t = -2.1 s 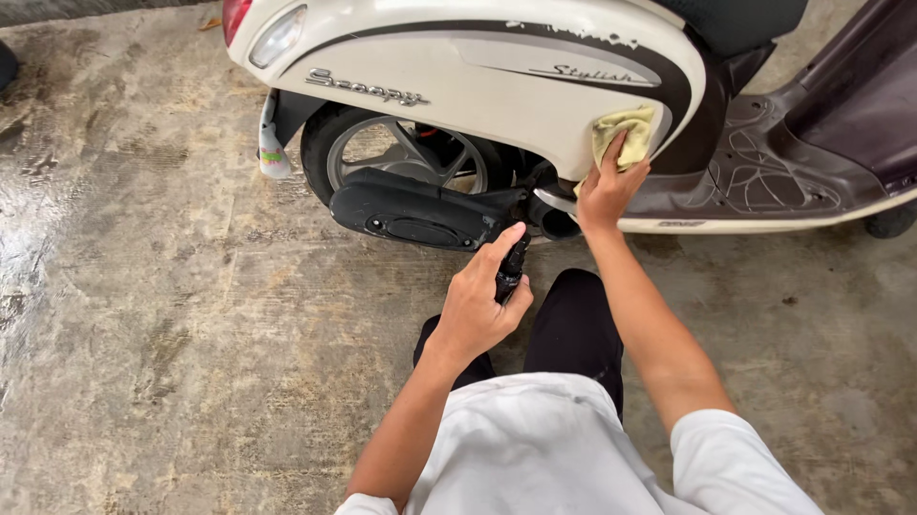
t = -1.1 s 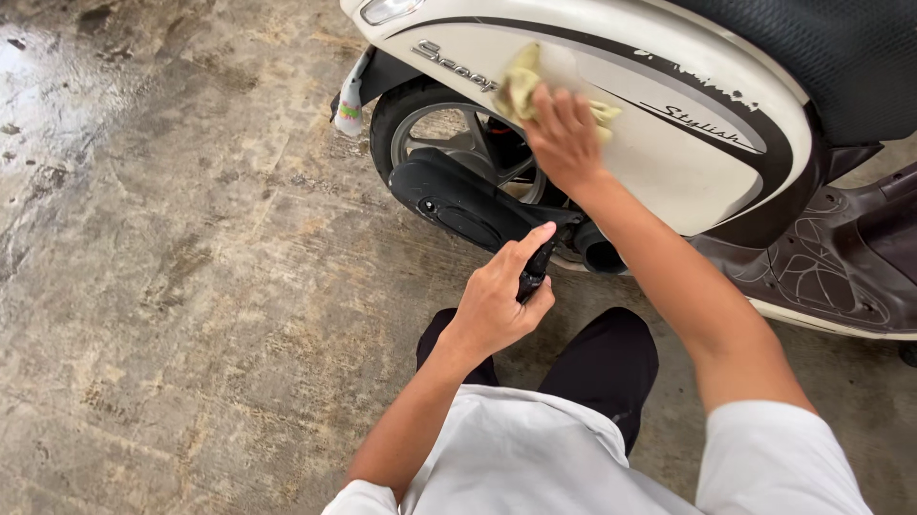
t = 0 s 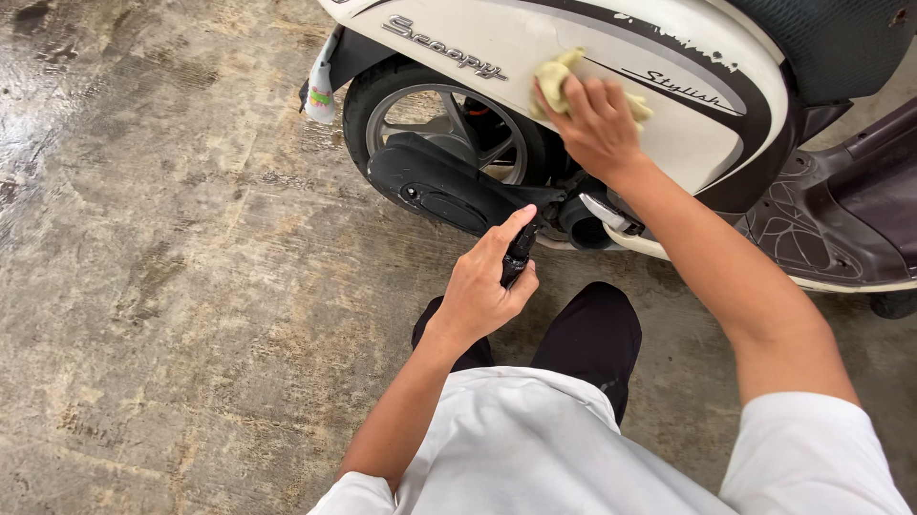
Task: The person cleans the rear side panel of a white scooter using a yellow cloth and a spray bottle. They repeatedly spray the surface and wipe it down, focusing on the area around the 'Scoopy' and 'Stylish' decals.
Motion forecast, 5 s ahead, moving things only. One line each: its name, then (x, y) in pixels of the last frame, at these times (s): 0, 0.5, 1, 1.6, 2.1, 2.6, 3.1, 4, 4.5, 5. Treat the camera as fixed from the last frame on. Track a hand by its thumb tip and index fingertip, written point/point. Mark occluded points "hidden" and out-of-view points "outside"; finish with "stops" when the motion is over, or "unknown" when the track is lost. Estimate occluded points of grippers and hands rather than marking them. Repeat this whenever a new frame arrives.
yellow cloth: (576, 89) (611, 129) (614, 175) (571, 211) (539, 238) (566, 260) (573, 245) (547, 240) (581, 226) (580, 231)
black spray bottle: (516, 257) (517, 237) (577, 188) (540, 196) (530, 198) (553, 208) (553, 222) (492, 203) (495, 208) (523, 217)
left hand: (533, 266)/(529, 206) (539, 238)/(529, 219) (611, 182)/(594, 175) (563, 203)/(562, 192) (552, 195)/(551, 180) (583, 213)/(581, 205) (607, 239)/(583, 220) (520, 204)/(523, 187) (539, 197)/(519, 194) (562, 224)/(552, 217)
right hand: (568, 104)/(541, 81) (606, 149)/(598, 124) (579, 199)/(626, 197) (602, 200)/(593, 208) (587, 217)/(574, 223) (608, 225)/(569, 209) (582, 213)/(564, 211) (591, 255)/(577, 233) (612, 220)/(590, 196) (600, 217)/(606, 205)

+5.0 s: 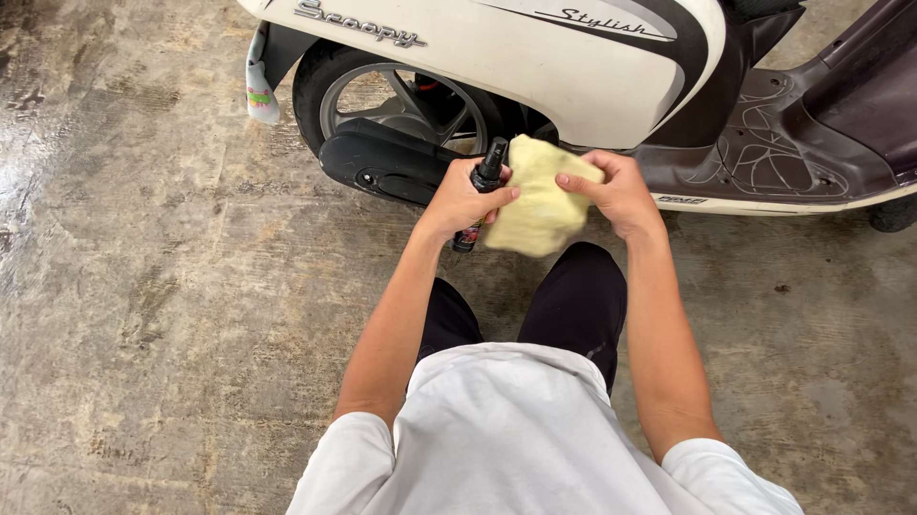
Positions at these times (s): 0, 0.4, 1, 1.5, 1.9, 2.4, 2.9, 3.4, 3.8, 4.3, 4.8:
yellow cloth: (542, 197) (522, 248) (540, 213) (532, 216) (545, 205) (562, 170) (664, 80) (596, 87) (685, 83) (556, 136) (726, 64)
black spray bottle: (479, 195) (479, 200) (512, 174) (501, 183) (488, 166) (493, 178) (486, 179) (486, 183) (488, 179) (500, 178) (488, 195)
left hand: (519, 195)/(509, 189) (516, 212)/(517, 199) (554, 165)/(545, 160) (539, 187)/(541, 170) (525, 165)/(514, 153) (543, 166)/(530, 154) (529, 162)/(525, 144) (526, 169)/(525, 152) (529, 164)/(526, 153) (543, 162)/(536, 156) (528, 177)/(521, 172)
right hand: (562, 179)/(568, 165) (554, 218)/(537, 179) (520, 197)/(559, 127) (558, 213)/(561, 131) (561, 189)/(557, 167) (556, 169)/(553, 146) (646, 94)/(694, 67) (555, 124)/(570, 80) (651, 99)/(683, 75) (530, 175)/(528, 135) (662, 100)/(698, 63)

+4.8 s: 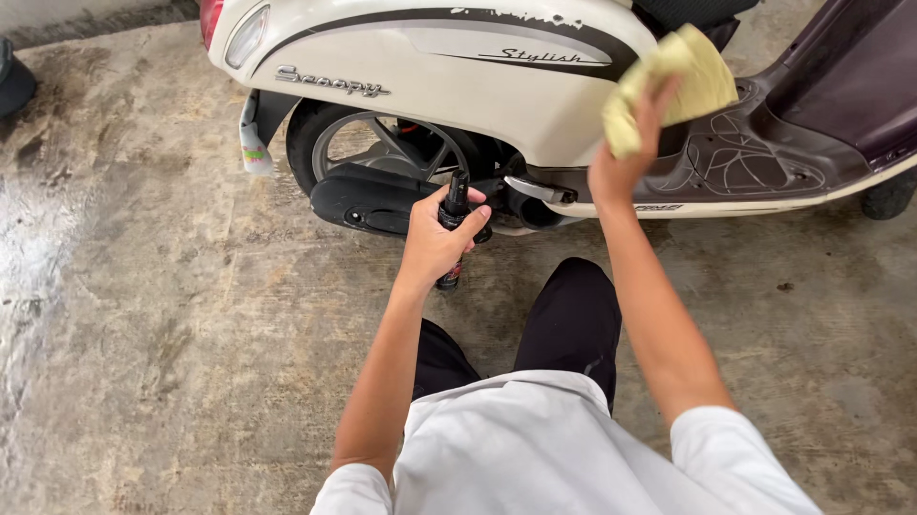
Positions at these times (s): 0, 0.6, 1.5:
yellow cloth: (669, 86) (582, 184) (569, 182)
black spray bottle: (453, 230) (479, 235) (444, 243)
left hand: (488, 210)/(482, 206) (498, 232)/(497, 207) (466, 241)/(461, 219)
right hand: (617, 123)/(642, 88) (585, 187)/(598, 164) (597, 181)/(590, 174)

